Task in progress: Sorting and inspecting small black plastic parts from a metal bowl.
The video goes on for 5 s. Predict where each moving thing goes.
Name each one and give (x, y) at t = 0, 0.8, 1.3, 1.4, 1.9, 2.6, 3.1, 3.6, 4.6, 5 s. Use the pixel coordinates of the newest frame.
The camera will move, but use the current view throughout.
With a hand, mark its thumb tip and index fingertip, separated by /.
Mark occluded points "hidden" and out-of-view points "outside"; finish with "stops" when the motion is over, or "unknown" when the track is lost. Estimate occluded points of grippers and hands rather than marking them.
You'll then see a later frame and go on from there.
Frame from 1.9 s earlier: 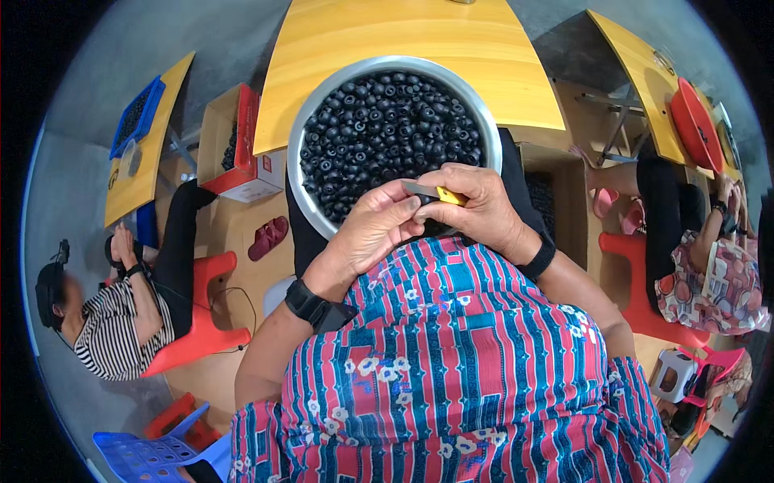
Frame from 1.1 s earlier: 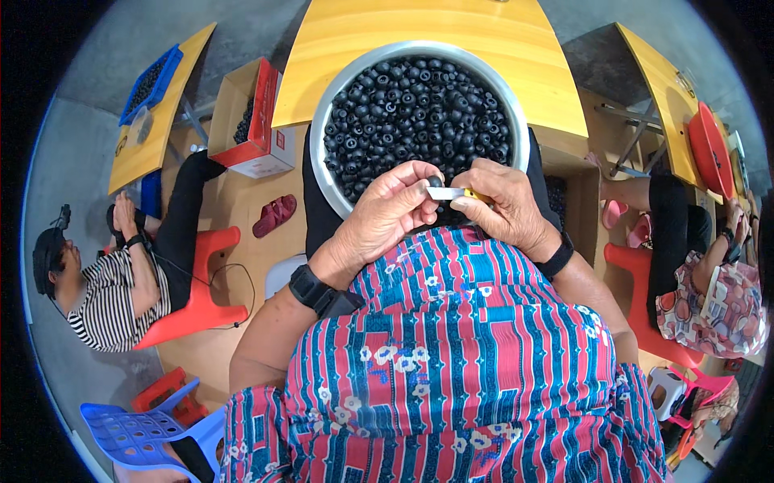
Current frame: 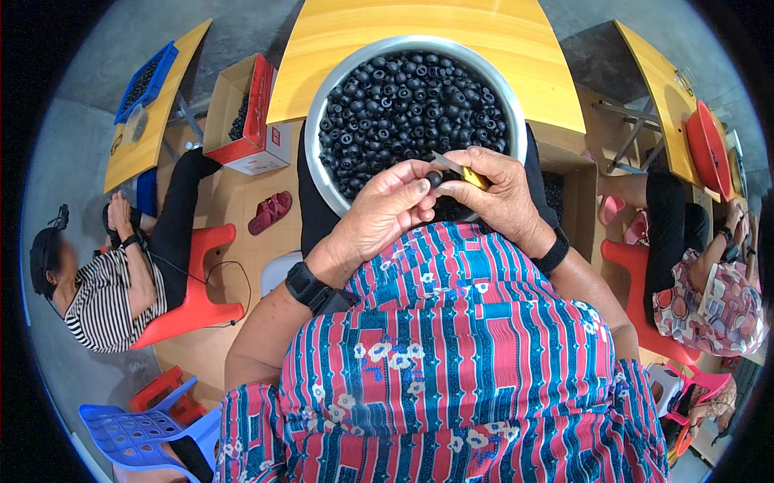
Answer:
yellow-handled utility knife: (466, 173) (458, 198) (467, 198) (465, 199) (460, 199) (496, 170) (495, 168) (468, 174) (457, 174) (461, 165)
left hand: (422, 181)/(436, 171) (428, 186)/(438, 175) (430, 184)/(440, 174) (431, 188)/(440, 176) (429, 182)/(443, 173) (426, 161)/(429, 144) (442, 137)/(445, 118) (437, 181)/(440, 173) (425, 170)/(440, 181) (413, 164)/(432, 171)
right hand: (443, 190)/(440, 166) (451, 191)/(443, 175) (453, 193)/(452, 180) (453, 195)/(444, 178) (450, 193)/(441, 172) (469, 167)/(478, 165) (468, 168)/(476, 162) (449, 187)/(442, 161) (440, 188)/(438, 168) (454, 180)/(454, 166)

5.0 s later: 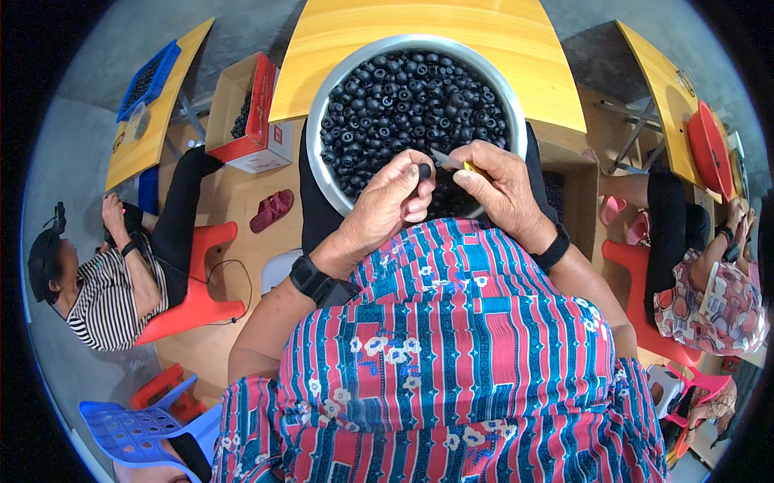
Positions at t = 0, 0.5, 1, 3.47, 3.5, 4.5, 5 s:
yellow-handled utility knife: (461, 164) (451, 183) (451, 181) (459, 189) (459, 188) (486, 173) (494, 162)
small black plastic cap: (423, 171) (422, 172) (424, 172) (433, 174) (433, 174) (409, 164) hidden
left hand: (413, 163)/(432, 170) (412, 165)/(430, 174) (415, 169)/(433, 176) (423, 170)/(440, 173) (423, 169)/(440, 173) (401, 153)/(422, 154) (418, 138)/(438, 126)
right hand: (454, 179)/(454, 165) (445, 193)/(451, 180) (443, 193)/(451, 181) (448, 185)/(442, 171) (448, 185)/(443, 171) (462, 170)/(465, 163) (467, 161)/(475, 155)

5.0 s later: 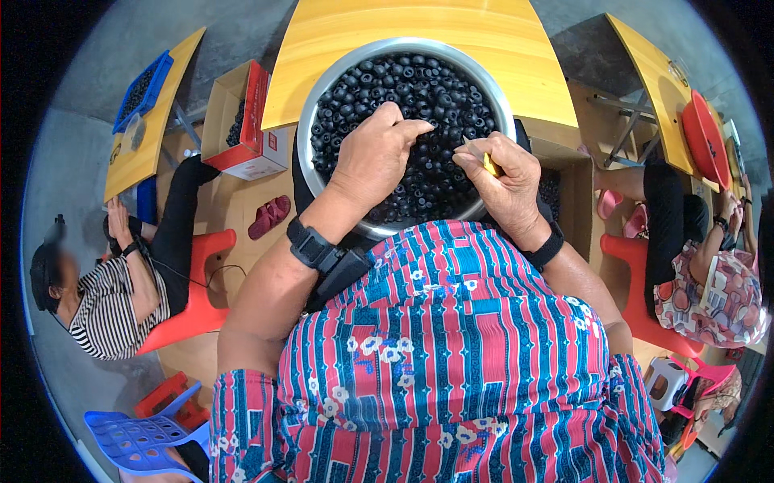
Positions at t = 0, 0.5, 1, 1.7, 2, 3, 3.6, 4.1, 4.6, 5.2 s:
yellow-handled utility knife: (484, 161) (483, 157) (458, 168) (456, 175) (454, 174) (444, 184) (443, 184) (448, 160) (438, 165) (446, 186)
small black plastic cap: hidden hidden (433, 174) (432, 184) (427, 183) (414, 176) stops
left hand: (408, 140)/(427, 128) (411, 138)/(422, 127) (426, 181)/(431, 169) (419, 185)/(434, 180) (416, 176)/(435, 176) (405, 175)/(422, 176) (405, 176)/(422, 177) (405, 176)/(418, 185) (410, 178)/(421, 182) (410, 178)/(424, 180)
right hand: (456, 161)/(465, 154) (457, 161)/(464, 151) (438, 186)/(434, 161) (434, 196)/(426, 171) (434, 193)/(428, 167) (437, 195)/(437, 182) (436, 197)/(438, 181) (446, 169)/(448, 167) (447, 173)/(443, 175) (441, 194)/(445, 185)

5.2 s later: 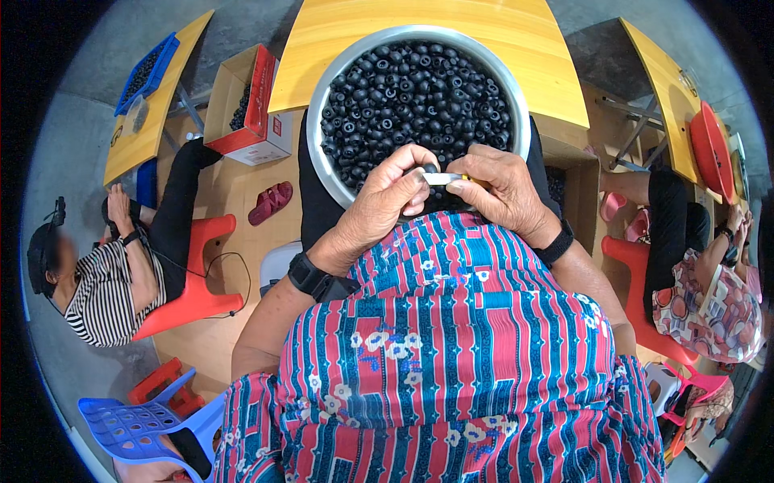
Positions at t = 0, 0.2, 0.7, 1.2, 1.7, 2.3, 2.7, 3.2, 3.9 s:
right hand: (453, 187)/(457, 177) (453, 186)/(457, 177) (453, 183)/(458, 174) (442, 174)/(439, 145) (451, 176)/(444, 153) (453, 181)/(446, 158) (454, 180)/(453, 162) (448, 189)/(460, 170) (449, 188)/(462, 173)

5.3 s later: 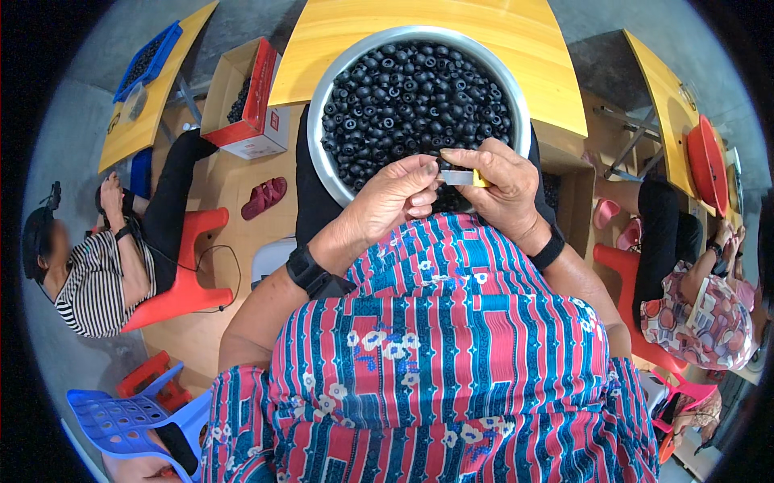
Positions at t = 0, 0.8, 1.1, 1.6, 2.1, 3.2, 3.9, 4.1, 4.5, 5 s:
yellow-handled utility knife: (469, 178) (469, 184) (473, 187) (461, 178) (459, 176) (463, 169) (495, 128) (491, 129) (488, 129) (483, 138)
left hand: (430, 166)/(437, 167) (429, 162)/(437, 168) (425, 161)/(439, 163) (431, 166)/(441, 159) (432, 169)/(441, 163) (425, 169)/(440, 168) (431, 163)/(437, 153) stops
right hand: (453, 177)/(449, 154) (451, 178)/(455, 163) (453, 178)/(460, 170) (447, 191)/(456, 169) (446, 188)/(459, 169) (452, 178)/(461, 166) (494, 145)/(490, 144) (492, 145)/(489, 144) (489, 145)/(487, 145) (475, 155)/(473, 143)

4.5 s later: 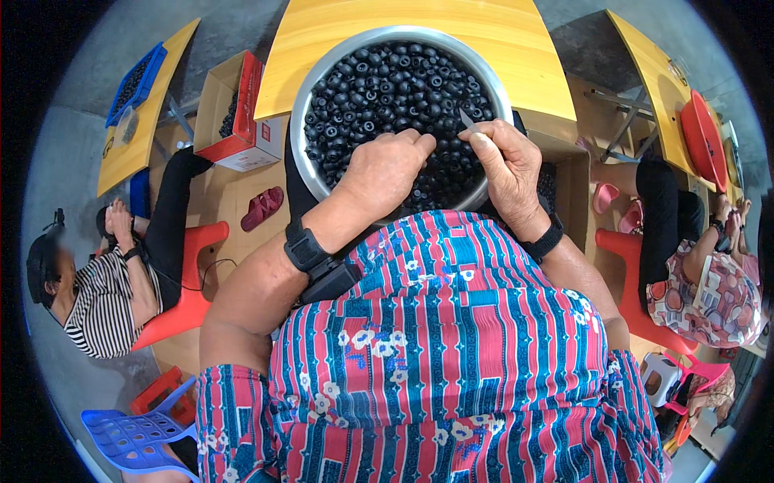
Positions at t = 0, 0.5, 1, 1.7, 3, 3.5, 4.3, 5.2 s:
yellow-handled utility knife: (469, 122) (464, 132) (459, 159) (440, 176) (436, 169) (433, 140) (449, 171) (443, 171)
left hand: (420, 162)/(420, 151) (415, 152)/(423, 149) (415, 160)/(428, 165) stops
right hand: (471, 139)/(470, 139) (458, 150)/(455, 138) (434, 179)/(433, 151) (435, 185)/(443, 172) (436, 173)/(441, 168) (441, 155)/(443, 148) (437, 175)/(432, 150) (431, 184)/(444, 167)

